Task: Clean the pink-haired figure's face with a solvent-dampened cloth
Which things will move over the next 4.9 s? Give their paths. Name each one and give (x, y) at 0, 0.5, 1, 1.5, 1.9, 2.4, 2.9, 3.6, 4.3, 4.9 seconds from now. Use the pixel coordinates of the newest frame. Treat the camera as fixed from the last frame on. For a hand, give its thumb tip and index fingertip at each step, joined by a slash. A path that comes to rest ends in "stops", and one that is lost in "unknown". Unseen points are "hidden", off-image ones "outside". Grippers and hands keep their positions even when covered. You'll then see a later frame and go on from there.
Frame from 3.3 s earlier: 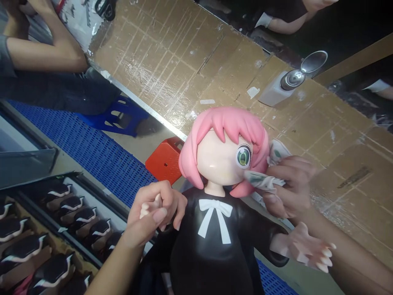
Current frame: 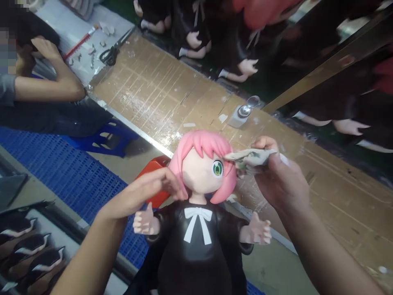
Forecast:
pink-haired figure with one eye: (198, 210) (206, 213) (206, 213) (206, 213) (206, 213) (208, 208) (203, 206) (198, 204) (196, 203) (195, 203)
white cloth with green stains: hidden (282, 172) (284, 169) (323, 139) (275, 111) (244, 115) (245, 133) (227, 177) (224, 177) (217, 173)
left hand: (161, 178)/(179, 192) (304, 135)/(260, 150) (297, 117)/(261, 138) (279, 151)/(270, 165) (194, 151)/(203, 155) (137, 237)/(166, 204) (164, 215)/(157, 222) (168, 212)/(155, 218) stops

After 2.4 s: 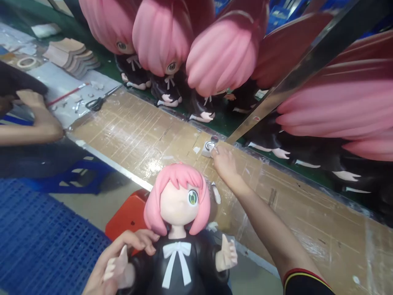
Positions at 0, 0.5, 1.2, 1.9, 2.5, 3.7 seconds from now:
pink-haired figure with one eye: (177, 244) (174, 243) (169, 242) stops
white cloth with green stains: (212, 150) (212, 166) (199, 209) (197, 209) (190, 206) (203, 215)
left hand: (104, 292)/(139, 248) (135, 260)/(128, 271) (139, 256)/(126, 266) stops
right hand: (210, 158)/(212, 152) (212, 173)/(208, 172) (191, 231)/(191, 232) (188, 232)/(189, 230) (187, 222)/(187, 221) (197, 234)/(200, 231)

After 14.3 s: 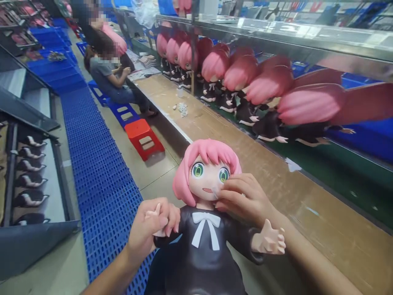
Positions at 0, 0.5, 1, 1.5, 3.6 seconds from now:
pink-haired figure with two eyes: (206, 217) (137, 146) (137, 96) (143, 79) (136, 84)
small pale square of sandpaper: (217, 189) (152, 139) (174, 88) (166, 78) (141, 86)
left hand: (170, 217)/(162, 228) (107, 140)/(103, 151) (115, 82)/(113, 89) (127, 69)/(125, 73) (130, 77)/(128, 81)
right hand: (220, 201)/(220, 195) (156, 144)/(148, 137) (174, 85)/(177, 90) (164, 76)/(165, 81) (141, 86)/(140, 87)

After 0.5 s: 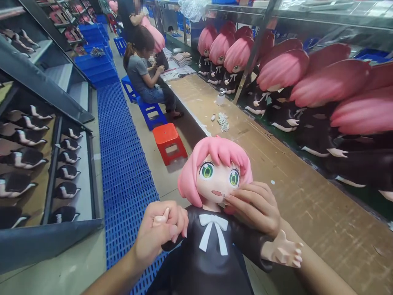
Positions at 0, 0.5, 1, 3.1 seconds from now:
pink-haired figure with two eyes: (213, 220) (190, 111) (191, 84) (174, 86)
small pale square of sandpaper: (227, 198) (233, 101) (220, 84) (182, 89)
left hand: (181, 227)/(168, 236) (170, 95)/(165, 104) (175, 71)/(172, 77) (168, 78)/(166, 82)
right hand: (229, 204)/(225, 199) (235, 97)/(236, 103) (219, 82)/(218, 88) (182, 90)/(180, 90)

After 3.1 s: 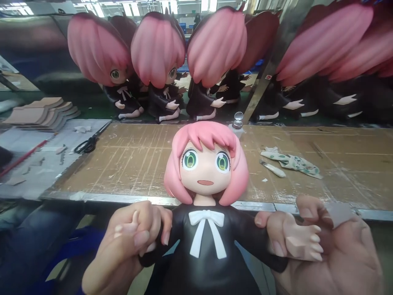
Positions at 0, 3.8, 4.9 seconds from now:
pink-haired figure with two eyes: (206, 216) (220, 188) (220, 188)
white cloth with green stains: (294, 163) (357, 146) outside
right hand: (344, 216)/(306, 220) outside unknown

